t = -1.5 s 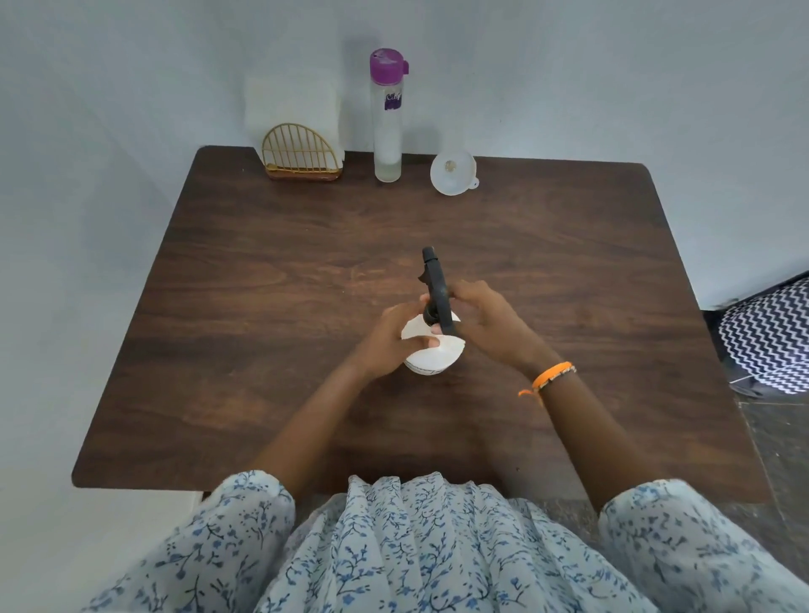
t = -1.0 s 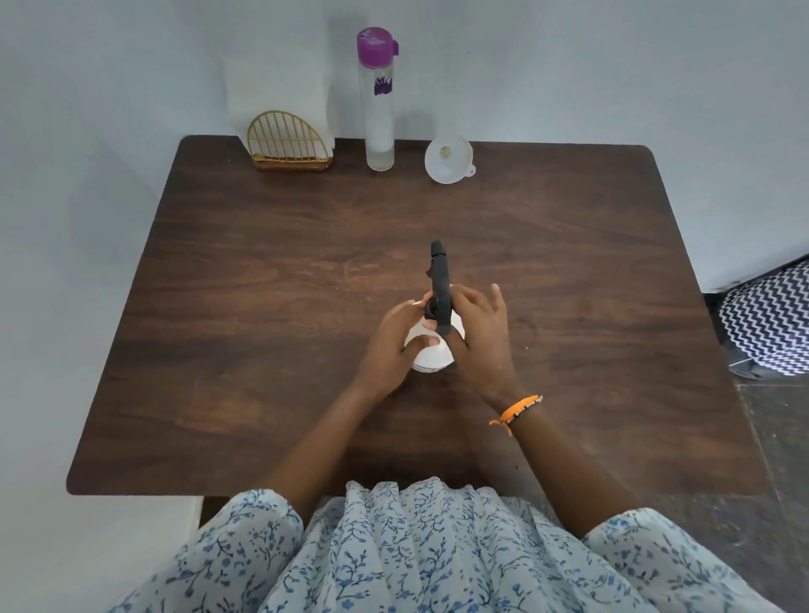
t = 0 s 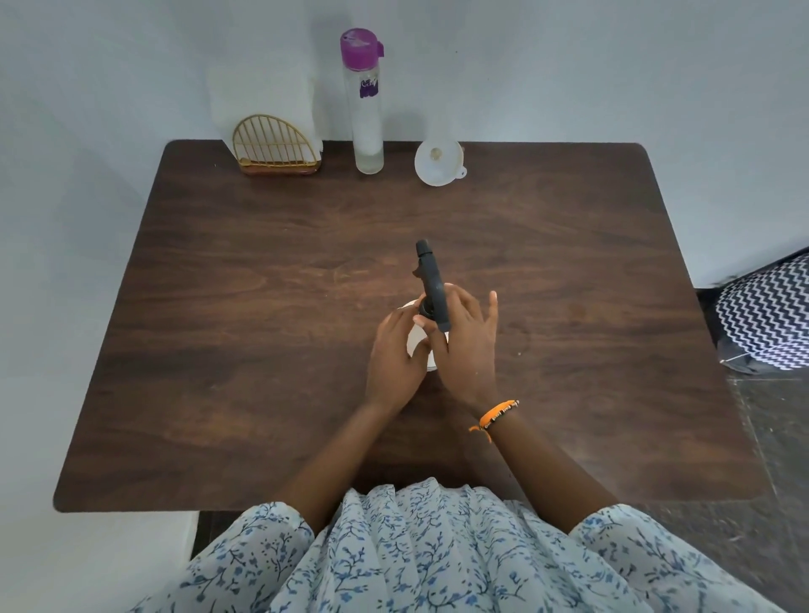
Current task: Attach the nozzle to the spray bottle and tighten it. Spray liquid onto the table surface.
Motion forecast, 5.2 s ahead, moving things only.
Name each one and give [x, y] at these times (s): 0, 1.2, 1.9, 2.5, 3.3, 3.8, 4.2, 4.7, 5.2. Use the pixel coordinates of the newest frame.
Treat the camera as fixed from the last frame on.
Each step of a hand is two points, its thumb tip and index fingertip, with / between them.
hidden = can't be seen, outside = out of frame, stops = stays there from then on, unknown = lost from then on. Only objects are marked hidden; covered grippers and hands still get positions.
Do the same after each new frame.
white spray bottle with black nozzle: [427, 332] [400, 359] [275, 413] [351, 425] [477, 410] [564, 383] [577, 389] [549, 323] [529, 187]
left hand: [423, 332]/[422, 300] [341, 399]/[346, 387] [196, 419]/[205, 410] [273, 384]/[280, 377] [420, 371]/[429, 368] [530, 354]/[544, 354] [534, 347]/[548, 345] [517, 311]/[529, 308] [495, 216]/[502, 215]
right hand: [419, 313]/[425, 302] [370, 294]/[375, 298] [202, 338]/[214, 364] [324, 333]/[318, 350] [489, 323]/[477, 337] [603, 300]/[590, 316] [617, 299]/[596, 316] [574, 227]/[565, 246] [525, 119]/[549, 158]

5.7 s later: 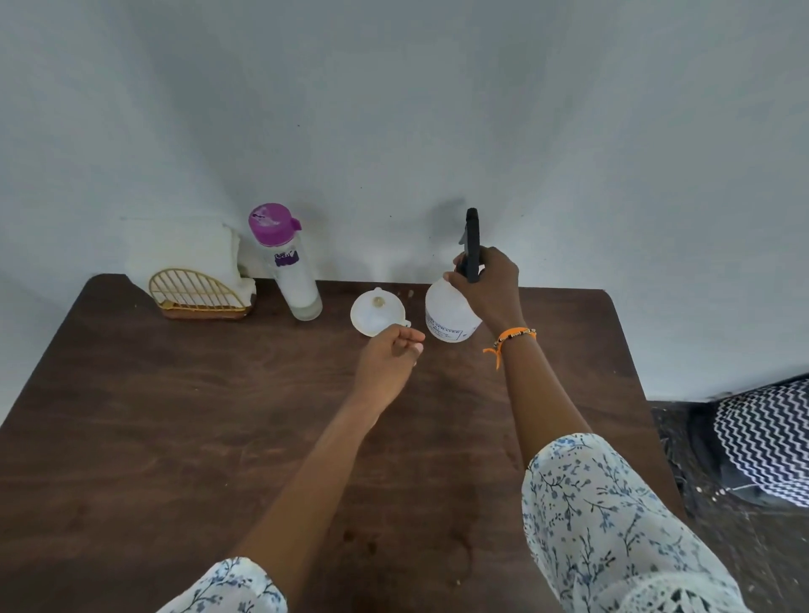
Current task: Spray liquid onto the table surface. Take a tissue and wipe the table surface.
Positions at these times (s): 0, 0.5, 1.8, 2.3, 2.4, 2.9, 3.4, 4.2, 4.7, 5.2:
white paper tissue: hidden hidden hidden hidden hidden [160, 253] [164, 253] [90, 296] [133, 527] outside
left hand: [416, 342]/[423, 338] [415, 337]/[422, 331] [151, 330]/[153, 318] [153, 305]/[159, 294] [153, 305]/[158, 294] [157, 299]/[162, 289] [170, 294]/[176, 285] [122, 320]/[90, 303] [151, 546]/[160, 505] outside
right hand: [446, 276]/[457, 270] [447, 276]/[456, 265] [204, 281]/[200, 272] [203, 260]/[208, 228] [203, 261]/[208, 229] [211, 250]/[221, 224] [217, 245]/[216, 244] [136, 294]/[150, 267] [126, 546]/[120, 547] outside

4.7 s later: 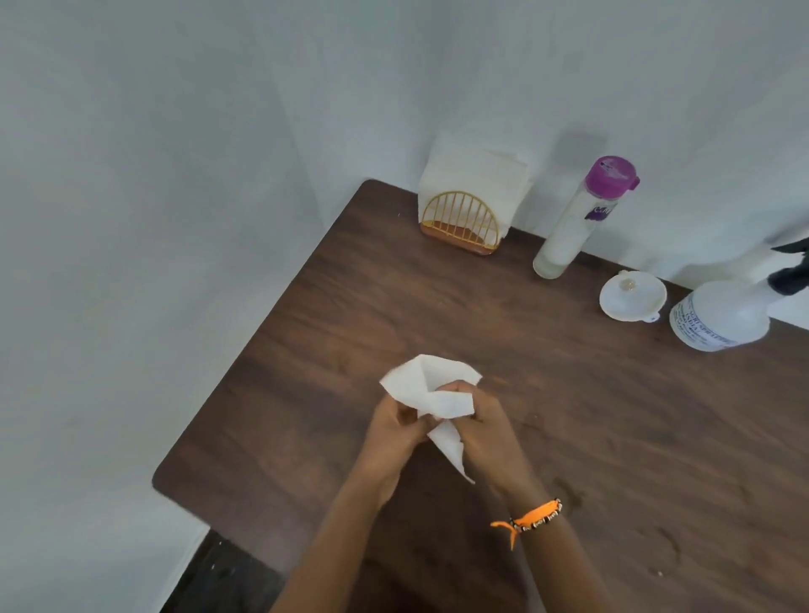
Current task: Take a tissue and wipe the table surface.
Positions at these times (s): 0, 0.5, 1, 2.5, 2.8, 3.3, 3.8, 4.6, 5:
white paper tissue: [432, 392] [423, 512] [383, 507] [374, 333] [266, 392] [291, 432] [285, 476] [304, 395] [323, 429]
left hand: [448, 413]/[441, 385] [418, 507]/[426, 489] [382, 506]/[379, 492] [259, 418]/[268, 410] [245, 412]/[250, 402] [256, 419]/[264, 411] [252, 432]/[259, 424] [194, 464]/[201, 454] [199, 468]/[209, 458]
right hand: [432, 404]/[421, 402] [448, 526]/[421, 497] [389, 530]/[378, 495] [376, 334]/[377, 332] [267, 403]/[269, 400] [290, 443]/[293, 433] [282, 480]/[291, 474] [309, 406]/[304, 398] [328, 435]/[325, 428]

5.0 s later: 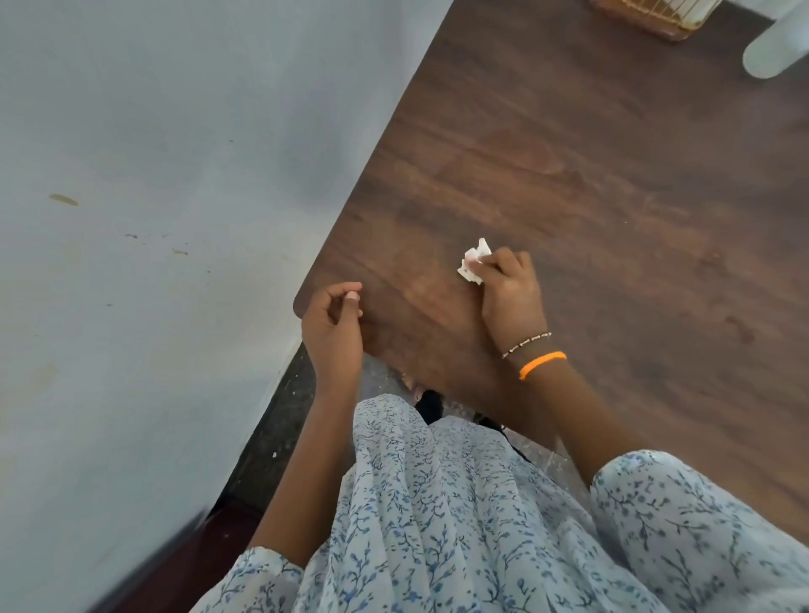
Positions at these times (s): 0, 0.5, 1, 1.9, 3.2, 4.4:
white paper tissue: [474, 260] [516, 232] [622, 181] [575, 236] [619, 286] [674, 385]
left hand: [349, 295]/[359, 285] [387, 302]/[397, 293] [442, 270]/[457, 262] [516, 267]/[537, 262] [596, 326]/[627, 327] [663, 367]/[701, 371]
right hand: [479, 267]/[472, 260] [518, 243]/[507, 228] [627, 184]/[619, 170] [574, 254]/[564, 244] [627, 302]/[622, 289] [686, 400]/[672, 384]

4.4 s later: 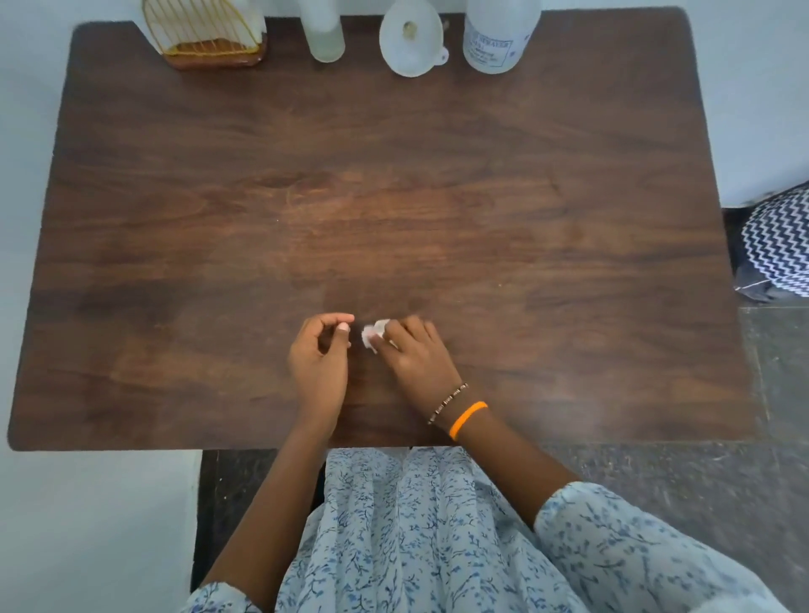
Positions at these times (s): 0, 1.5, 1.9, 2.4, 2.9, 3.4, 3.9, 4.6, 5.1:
white paper tissue: [374, 334] [617, 189] [503, 184] [432, 182] [502, 116] [553, 128] [435, 232] [492, 270] [563, 270]
left hand: [341, 326]/[353, 317] [429, 289]/[446, 284] [424, 268]/[441, 262] [415, 258]/[429, 247] [396, 261]/[409, 252] [387, 277]/[400, 268] [398, 283]/[412, 274] [418, 296]/[435, 291] [371, 355]/[383, 352]
right hand: [385, 341]/[377, 333] [628, 209]/[623, 199] [512, 198]/[505, 190] [453, 187]/[444, 189] [513, 134]/[498, 127] [568, 141]/[553, 137] [449, 248]/[439, 249] [499, 287]/[488, 279] [568, 290]/[562, 276]

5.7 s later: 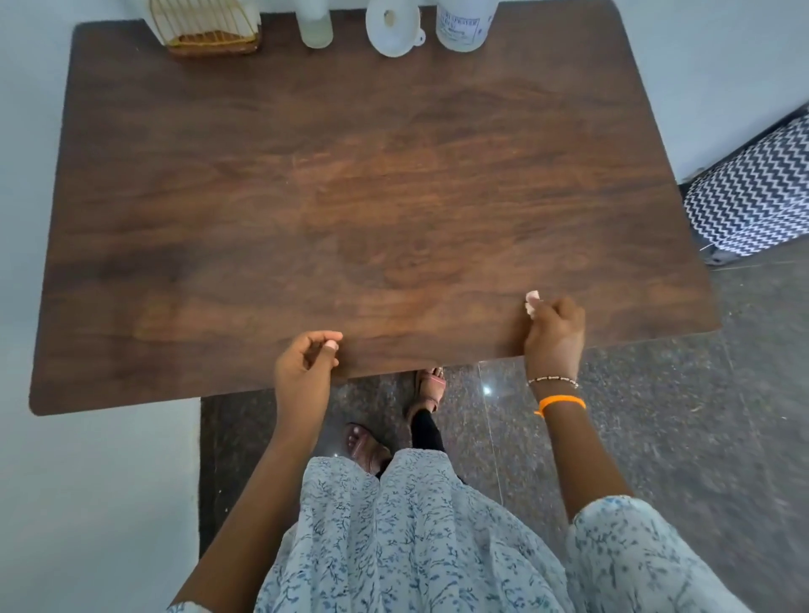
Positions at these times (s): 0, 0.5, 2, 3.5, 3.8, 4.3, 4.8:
white paper tissue: [532, 302] [479, 313] [208, 289] [358, 235] [335, 310] [509, 243] [546, 192]
left hand: [330, 342]/[341, 336] [304, 365]/[313, 359] [217, 349]/[219, 336] [242, 348]/[246, 339] [277, 326]/[285, 318] [448, 274]/[463, 268] [526, 229]/[545, 218]
right hand: [537, 308]/[534, 309] [487, 323]/[485, 317] [225, 297]/[216, 290] [374, 251]/[360, 245] [345, 307]/[337, 310] [519, 252]/[513, 248] [560, 200]/[545, 201]

